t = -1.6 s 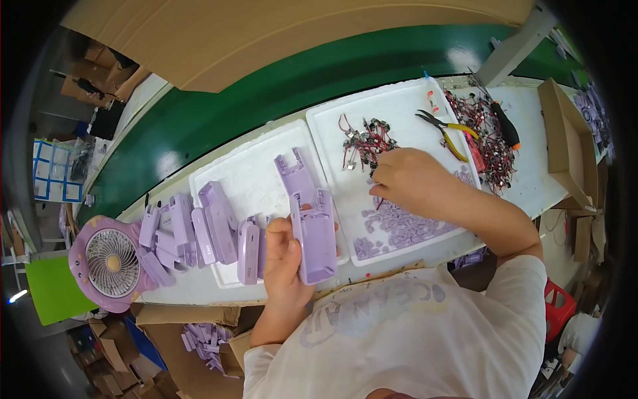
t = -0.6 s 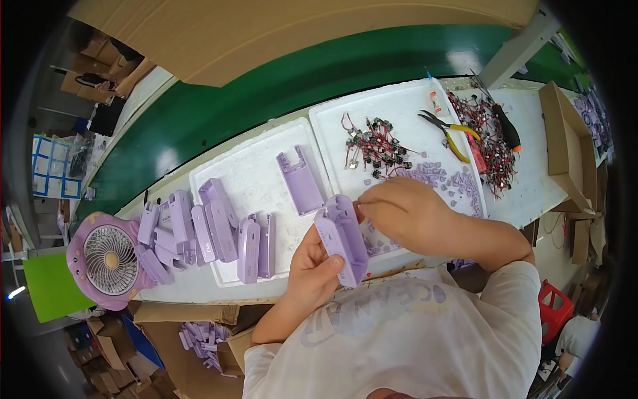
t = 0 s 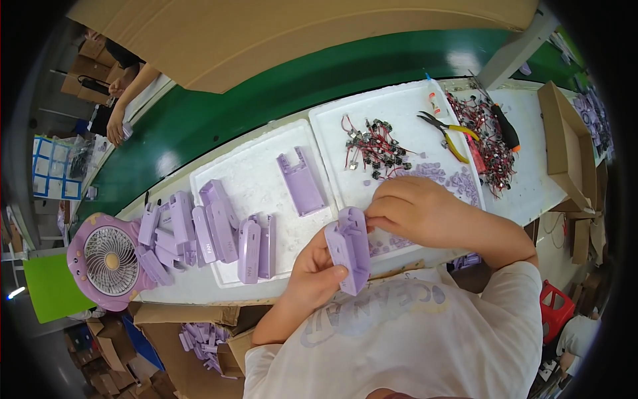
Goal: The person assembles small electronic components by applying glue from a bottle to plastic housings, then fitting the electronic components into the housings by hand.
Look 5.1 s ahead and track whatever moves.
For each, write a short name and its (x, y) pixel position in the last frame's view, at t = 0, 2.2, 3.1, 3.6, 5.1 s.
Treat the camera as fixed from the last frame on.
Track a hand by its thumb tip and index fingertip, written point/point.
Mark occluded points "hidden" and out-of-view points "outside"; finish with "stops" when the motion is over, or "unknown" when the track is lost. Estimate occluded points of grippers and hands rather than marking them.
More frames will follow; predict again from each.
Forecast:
purple plastic housing: (349, 250) (335, 238) (339, 247) (329, 245) (334, 245)
glue bottle with blue nozzle: (432, 98) (434, 95) (412, 211) (432, 100) (417, 100)
left hand: (344, 269)/(351, 221) (329, 247)/(334, 211) (332, 255)/(338, 215) (321, 252)/(331, 216) (307, 233)/(346, 229)
right hand: (382, 226)/(375, 216) (446, 103)/(435, 93) (377, 227)/(372, 212) (430, 100)/(419, 88) (398, 195)/(397, 189)

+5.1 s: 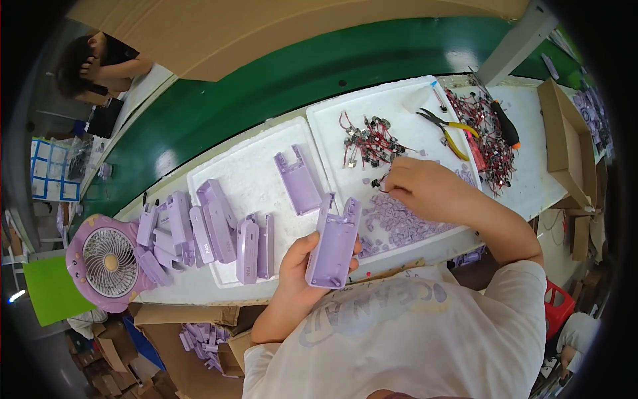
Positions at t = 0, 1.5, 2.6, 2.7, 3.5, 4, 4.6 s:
purple plastic housing: (333, 244) (344, 240) (334, 244) (334, 243) (316, 227) (379, 54) (456, 51)
purple plastic housing: (247, 250) (247, 250) (247, 250) (247, 250) (247, 250) (258, 230) (333, 248)
purple plastic housing: (265, 246) (265, 246) (265, 246) (265, 246) (265, 246) (276, 232) (265, 246)
small component with red and black wires: (384, 188) (357, 210) hidden hidden hidden hidden hidden
left hand: (306, 232)/(345, 228) (319, 230)/(351, 218) (327, 228)/(350, 210) (327, 229)/(350, 210) (317, 226)/(334, 206) (268, 249)/(256, 232) (324, 261)/(320, 210)
right hand: (398, 193)/(396, 187) (356, 211)/(357, 205) (351, 214)/(349, 208) (351, 213)/(350, 208) (368, 250)/(365, 243) (387, 76)/(386, 69) (364, 186)/(368, 181)

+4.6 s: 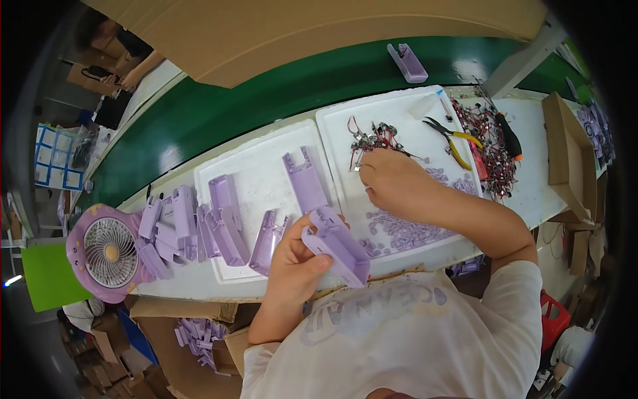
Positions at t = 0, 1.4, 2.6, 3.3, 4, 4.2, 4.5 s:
purple plastic housing: (337, 247) (350, 251) (352, 237) (339, 241) (345, 249) (345, 248) (332, 249)
glue bottle with blue nozzle: (426, 104) (426, 104) (426, 104) (438, 152) (415, 207) (417, 207) (431, 103)
left hand: (328, 260)/(326, 210) (339, 255)/(345, 212) (356, 253)/(344, 206) (327, 244)/(345, 223) (339, 260)/(347, 221) (339, 260)/(346, 219) (307, 250)/(299, 200)
right hand: (369, 189)/(373, 184) (381, 219)/(372, 212) (399, 159)/(399, 153) (402, 157)/(412, 149) (374, 223)/(381, 214) (379, 216)/(385, 208) (427, 105)/(418, 90)

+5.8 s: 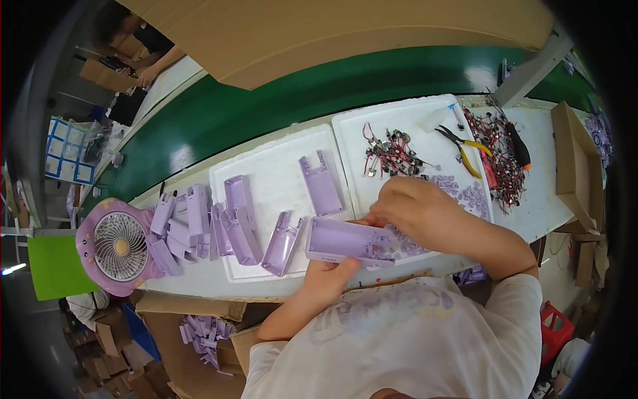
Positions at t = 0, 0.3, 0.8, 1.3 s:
small component with red and black wires: (363, 221) (367, 213) (368, 236) (378, 229)
left hand: (352, 259)/(366, 223) (332, 253)/(354, 218) (355, 261)/(353, 217) (376, 254)/(356, 217)
right hand: (388, 217)/(382, 213) (381, 216)/(378, 208) (379, 230)/(376, 224) (388, 231)/(392, 223)

